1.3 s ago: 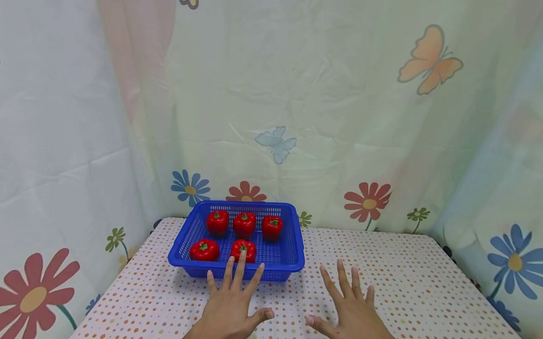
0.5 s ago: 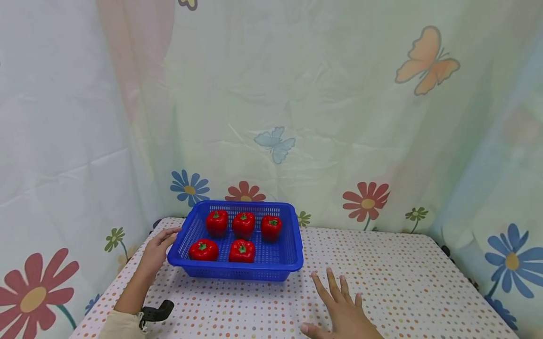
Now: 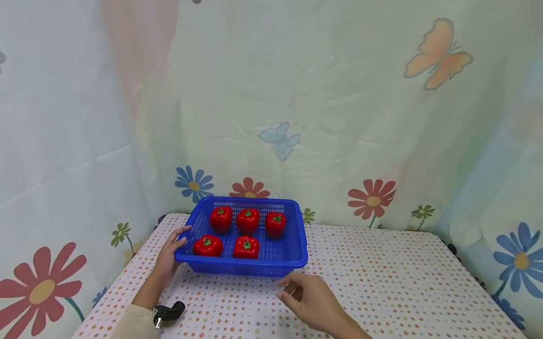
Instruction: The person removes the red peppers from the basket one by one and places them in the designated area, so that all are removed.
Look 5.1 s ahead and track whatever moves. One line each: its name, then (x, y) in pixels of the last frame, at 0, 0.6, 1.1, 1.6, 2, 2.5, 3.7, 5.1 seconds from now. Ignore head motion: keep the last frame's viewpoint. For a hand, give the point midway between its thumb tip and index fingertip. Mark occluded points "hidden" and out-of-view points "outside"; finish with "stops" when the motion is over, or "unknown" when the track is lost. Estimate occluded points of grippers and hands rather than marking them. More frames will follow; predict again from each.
red bell pepper: (246, 248) (246, 248) (245, 247) (245, 247) (245, 247) (251, 239) (318, 217) (318, 225)
right hand: (288, 291) (259, 245) (260, 245) (259, 247) (260, 246) (265, 234) (335, 212) (299, 204)

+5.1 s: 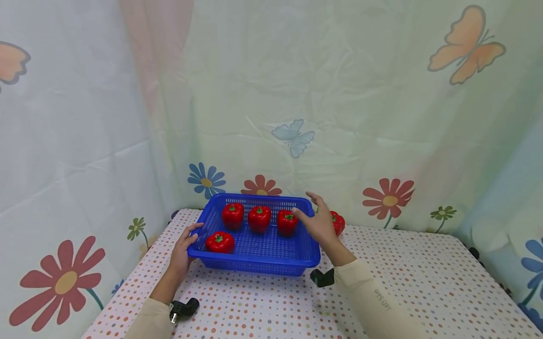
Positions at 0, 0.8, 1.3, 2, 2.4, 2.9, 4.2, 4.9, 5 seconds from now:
red bell pepper: (220, 243) (220, 243) (219, 240) (225, 231) (236, 222) (293, 199) (359, 226) stops
right hand: (312, 202) (239, 232) (230, 239) (236, 230) (251, 220) (307, 195) (375, 224) (338, 206) (328, 208)

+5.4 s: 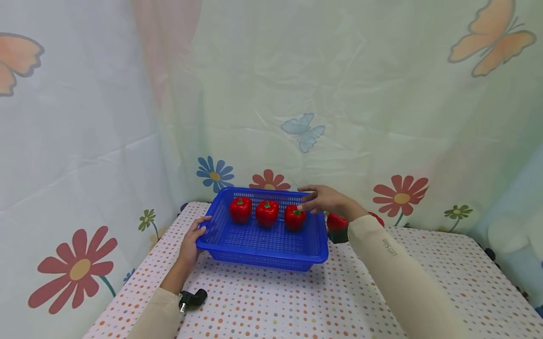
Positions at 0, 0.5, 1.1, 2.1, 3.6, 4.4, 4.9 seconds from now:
red bell pepper: (294, 218) (294, 218) (290, 218) (290, 214) (394, 206) (398, 230) hidden
right hand: (310, 199) (305, 204) (304, 212) (301, 208) (411, 201) (416, 225) unknown

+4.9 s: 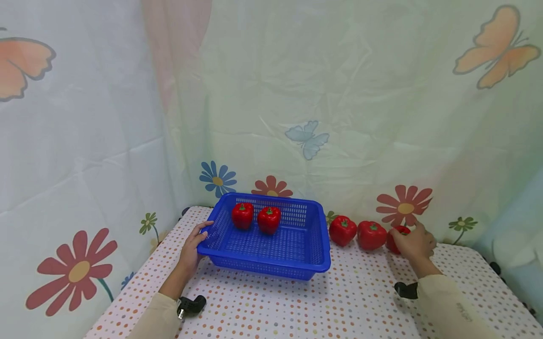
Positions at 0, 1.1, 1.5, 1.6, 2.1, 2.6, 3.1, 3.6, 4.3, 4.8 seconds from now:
red bell pepper: (269, 219) (269, 219) (269, 219) (269, 219) (269, 219) (273, 205) (300, 208) (346, 237) (348, 258) (348, 259)

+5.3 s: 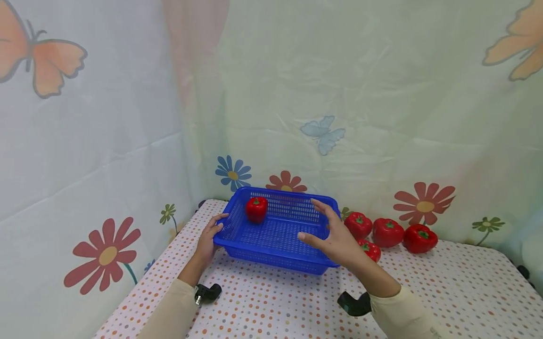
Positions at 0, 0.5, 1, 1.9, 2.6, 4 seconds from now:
red bell pepper: (256, 209) (256, 209) (256, 209) (255, 209) (255, 208) (266, 197)
right hand: (319, 217) (278, 207) (274, 198) (271, 196) (267, 202) (277, 189)

